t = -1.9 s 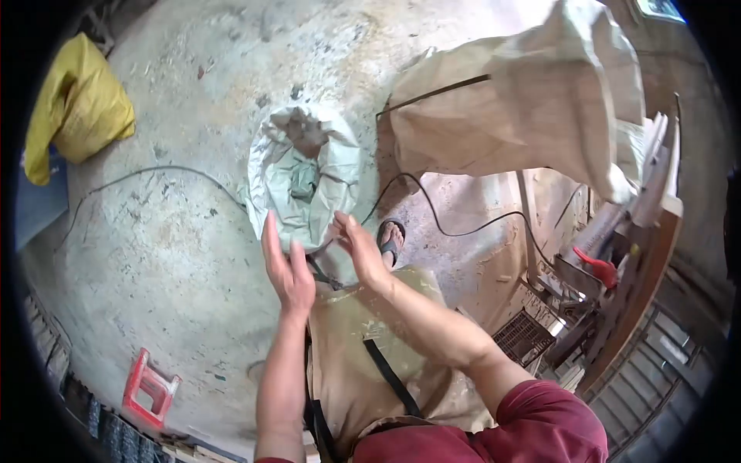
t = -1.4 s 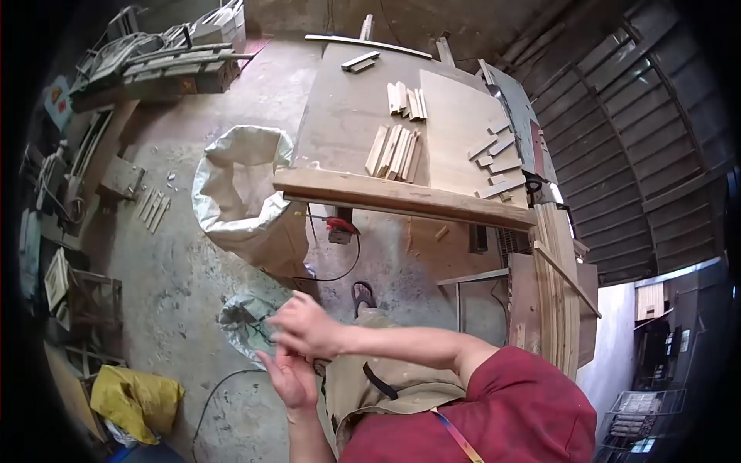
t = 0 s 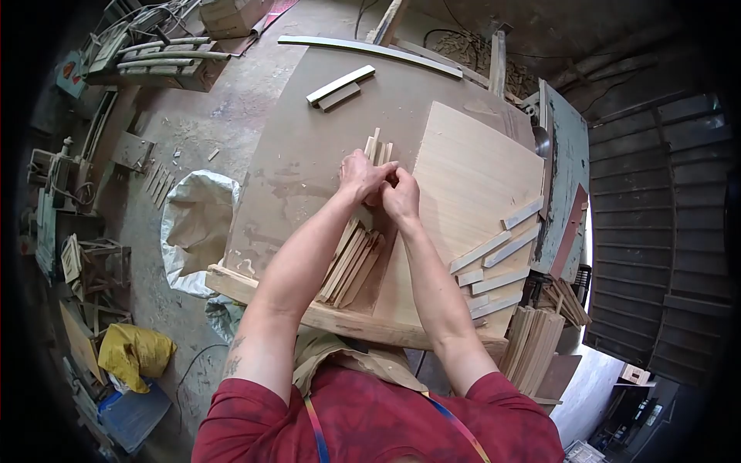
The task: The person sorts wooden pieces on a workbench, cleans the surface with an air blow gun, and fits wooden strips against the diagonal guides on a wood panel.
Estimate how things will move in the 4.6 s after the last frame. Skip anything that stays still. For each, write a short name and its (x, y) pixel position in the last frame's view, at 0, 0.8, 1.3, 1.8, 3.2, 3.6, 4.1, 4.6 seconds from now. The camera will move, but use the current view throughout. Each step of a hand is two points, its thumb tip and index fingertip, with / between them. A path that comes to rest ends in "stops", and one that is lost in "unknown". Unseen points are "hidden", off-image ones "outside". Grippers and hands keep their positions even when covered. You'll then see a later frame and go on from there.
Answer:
bundle of short wooden pieces: (376, 160) (205, 272) (228, 366) (226, 326) hidden hidden hidden hidden
bundle of longer wooden pieces: (351, 262) (351, 262) (351, 262) (351, 262) (334, 246) (327, 242) (189, 221) (189, 230)
left hand: (403, 164)/(372, 171) (199, 303)/(188, 270) (222, 357)/(224, 358) (250, 352)/(245, 354) (345, 261)/(316, 243) (342, 249)/(313, 240) (198, 213)/(207, 200) (199, 225)/(195, 215)
right hand: (385, 181)/(389, 174) (245, 300)/(246, 280) (219, 374)/(217, 370) (247, 361)/(247, 359) (340, 260)/(354, 248) (334, 251)/(350, 234) (199, 243)/(191, 213) (239, 279)/(233, 258)

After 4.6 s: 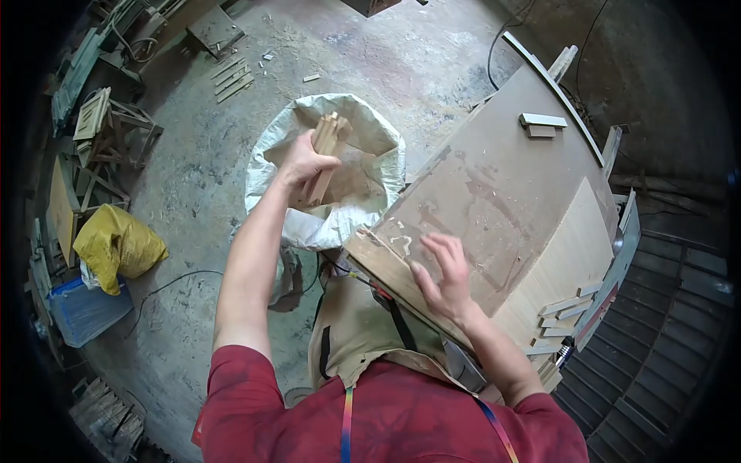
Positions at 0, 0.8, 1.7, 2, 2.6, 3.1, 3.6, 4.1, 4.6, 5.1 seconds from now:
bundle of longer wooden pieces: (323, 156) (338, 187) hidden hidden hidden hidden hidden hidden hidden hidden
pair of long wooden strips: (512, 424) (512, 424) (512, 424) (516, 432) (546, 433) (590, 389) (602, 373) (600, 367) (592, 391) (582, 413)
left hand: (344, 158)/(336, 142) (334, 212)/(329, 209) (529, 435)/(537, 429) (503, 422)/(511, 414) (537, 426)/(540, 417) (568, 399)/(563, 390) (568, 389)/(565, 380) (586, 386)/(583, 384) unknown
right hand: (424, 264)/(432, 238) (417, 300)/(436, 272) (470, 434)/(466, 430) (500, 434)/(496, 428) (563, 443)/(564, 435) (607, 406)/(608, 395) (616, 397)/(616, 386) (612, 390)/(611, 382) unknown

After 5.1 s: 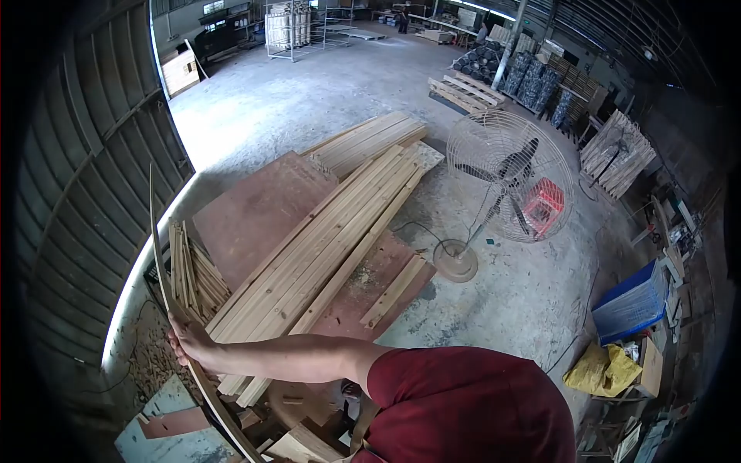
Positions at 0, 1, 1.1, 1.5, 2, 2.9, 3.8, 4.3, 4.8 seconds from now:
pair of long wooden strips: (183, 341) outside outside outside outside outside outside outside outside
right hand: (175, 311)/(178, 336) (153, 453)/(157, 453) (161, 457)/(164, 456) (161, 461)/(163, 461) outside stops

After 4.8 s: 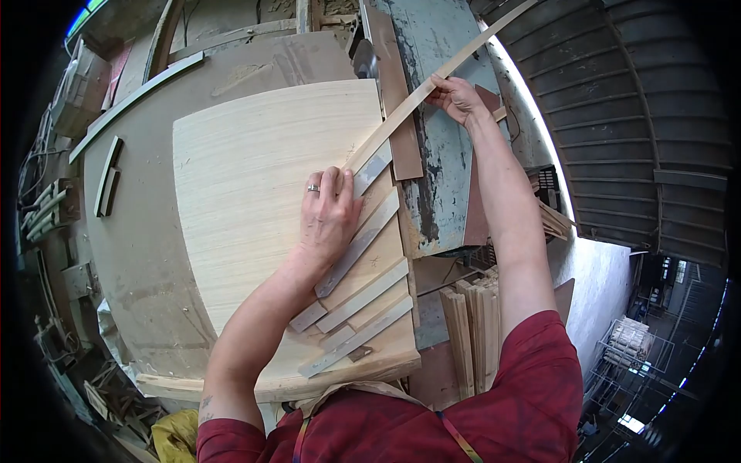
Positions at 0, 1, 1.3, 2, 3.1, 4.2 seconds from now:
pair of long wooden strips: (437, 79) (452, 19) (515, 32) (529, 149) (458, 346) (458, 346)
pair of short angle-cut wooden strips: hidden (354, 92) (353, 85) (365, 129) (386, 190) (414, 327)
sliding saw tabletop with diagonal guides: (222, 218) (220, 186) (218, 185) (211, 205) (228, 278) (228, 278)
left hand: (364, 202)/(356, 172) (352, 138)/(344, 110) (351, 132)/(344, 103) (362, 176)/(356, 148) (376, 225)/(367, 215) (402, 368)/(406, 350)
right hand: (439, 76)/(434, 81) (440, 43)/(437, 46) (493, 58)/(489, 61) (460, 223)/(459, 221) (434, 266)/(432, 268) (436, 312)/(446, 295)

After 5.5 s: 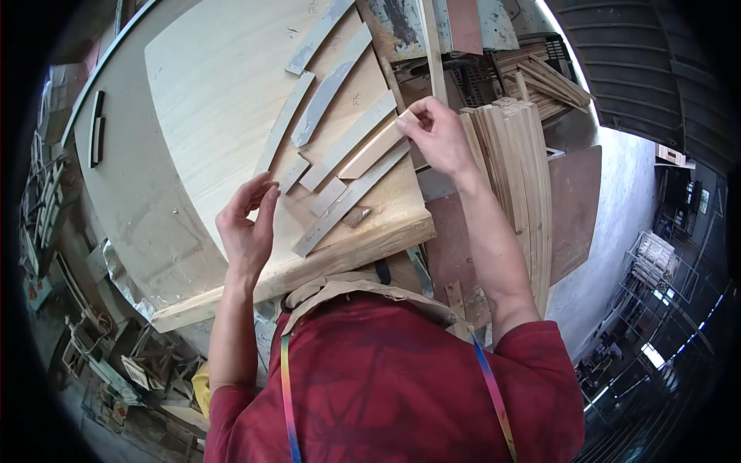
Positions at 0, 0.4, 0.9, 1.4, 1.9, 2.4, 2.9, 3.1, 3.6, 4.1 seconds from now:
pair of short angle-cut wooden strips: (376, 148) (355, 167) (277, 269) (208, 342) (242, 368) (266, 380) (251, 381) (222, 368) (184, 338) (177, 329)
red air blow gun: hidden hidden hidden hidden hidden (210, 297) (210, 297) (207, 297) (216, 300) (225, 302)
sliding saw tabletop with diagonal guides: (203, 133) (203, 133) (203, 133) (203, 133) (203, 133) (203, 133) (203, 133) (203, 133) (211, 188) (193, 180)
left hand: (280, 193)/(271, 174) (278, 260)/(242, 234) (271, 302)/(246, 282) (196, 356)/(196, 349) (231, 370)/(231, 363) (252, 374)/(255, 370) (239, 373)/(243, 372) (220, 364)/(223, 364) (185, 330)/(170, 329) (187, 325)/(164, 318)
right hand: (411, 120)/(416, 112) (411, 121)/(396, 111) (324, 234)/(312, 221) (225, 335)/(227, 326) (248, 365)/(247, 352) (231, 255)/(232, 235) (223, 262)/(215, 249) (213, 274)/(205, 260) (209, 292)/(203, 282) (224, 297)/(238, 295)

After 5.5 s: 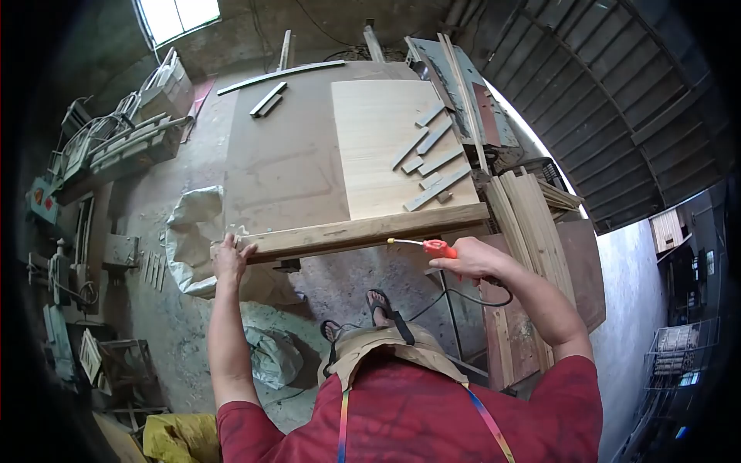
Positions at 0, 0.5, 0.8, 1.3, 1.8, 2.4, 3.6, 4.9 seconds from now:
pair of short angle-cut wooden strips: (235, 242) (235, 241) (235, 244) (235, 243) (233, 243) (234, 243) (258, 273) (279, 306)
red air blow gun: (440, 249) (430, 203) (424, 198) (452, 217) (451, 177) (466, 176) (412, 252) (370, 304)
left hand: (261, 248)/(240, 243) (259, 251)/(239, 244) (259, 253)/(239, 245) (259, 252)/(240, 245) (259, 252)/(239, 243) (258, 251)/(238, 244) (269, 244)/(267, 263) (302, 309)/(300, 312)
right hand: (442, 258)/(470, 267) (428, 217)/(453, 228) (424, 208)/(445, 224) (451, 230)/(470, 246) (452, 194)/(467, 206) (459, 194)/(473, 212) (408, 283)/(411, 275) (368, 313)/(369, 305)

